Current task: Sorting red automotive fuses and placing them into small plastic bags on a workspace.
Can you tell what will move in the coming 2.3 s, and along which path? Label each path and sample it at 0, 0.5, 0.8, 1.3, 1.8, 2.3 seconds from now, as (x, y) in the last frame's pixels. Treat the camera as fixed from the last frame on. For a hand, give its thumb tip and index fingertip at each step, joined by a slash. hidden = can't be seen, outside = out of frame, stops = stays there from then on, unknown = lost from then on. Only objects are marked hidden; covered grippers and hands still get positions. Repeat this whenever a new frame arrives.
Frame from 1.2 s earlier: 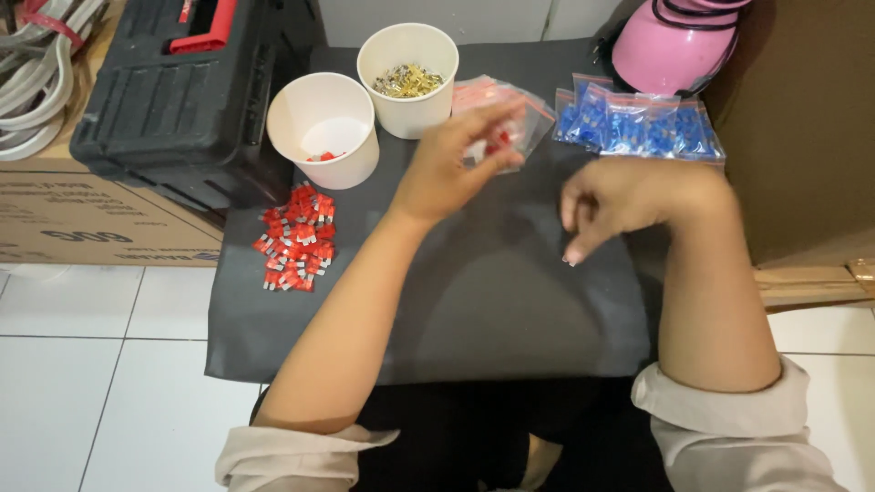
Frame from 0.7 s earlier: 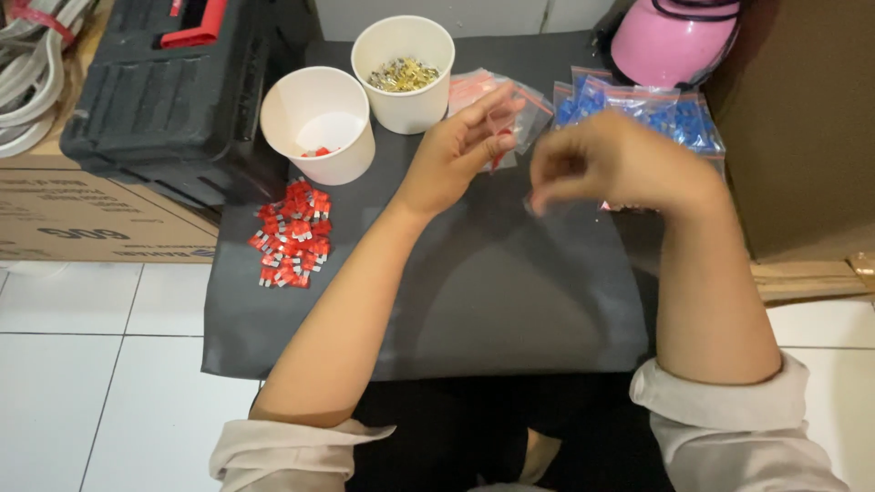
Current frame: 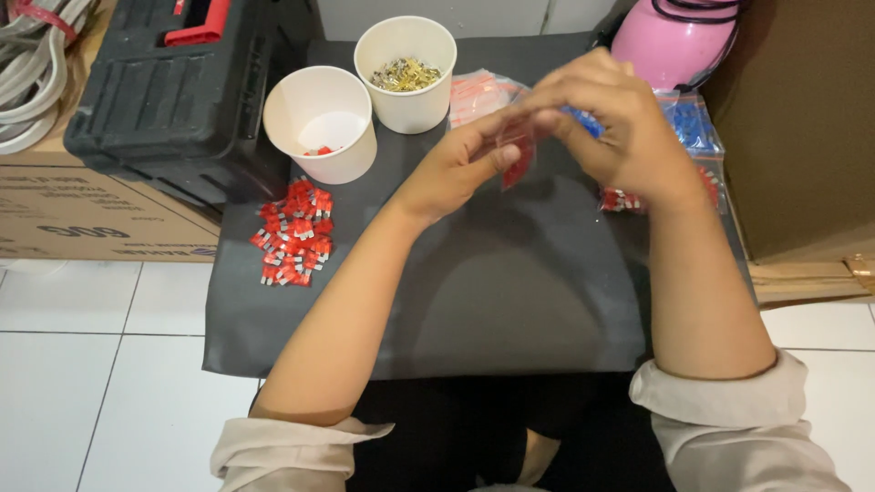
small clear zip bag of red fuses: (517, 154) (525, 119) (513, 123) (489, 104) (490, 125) (481, 111)
left hand: (517, 151)/(535, 106) (505, 133)/(503, 82) (521, 145)/(511, 136) (505, 125)/(490, 102) (486, 109)/(485, 111) (479, 99)/(468, 67)
right hand: (537, 111)/(517, 116) (538, 93)/(549, 99) (531, 90)/(542, 57) (504, 138)/(520, 95) (486, 154)/(508, 107) (484, 132)/(498, 100)

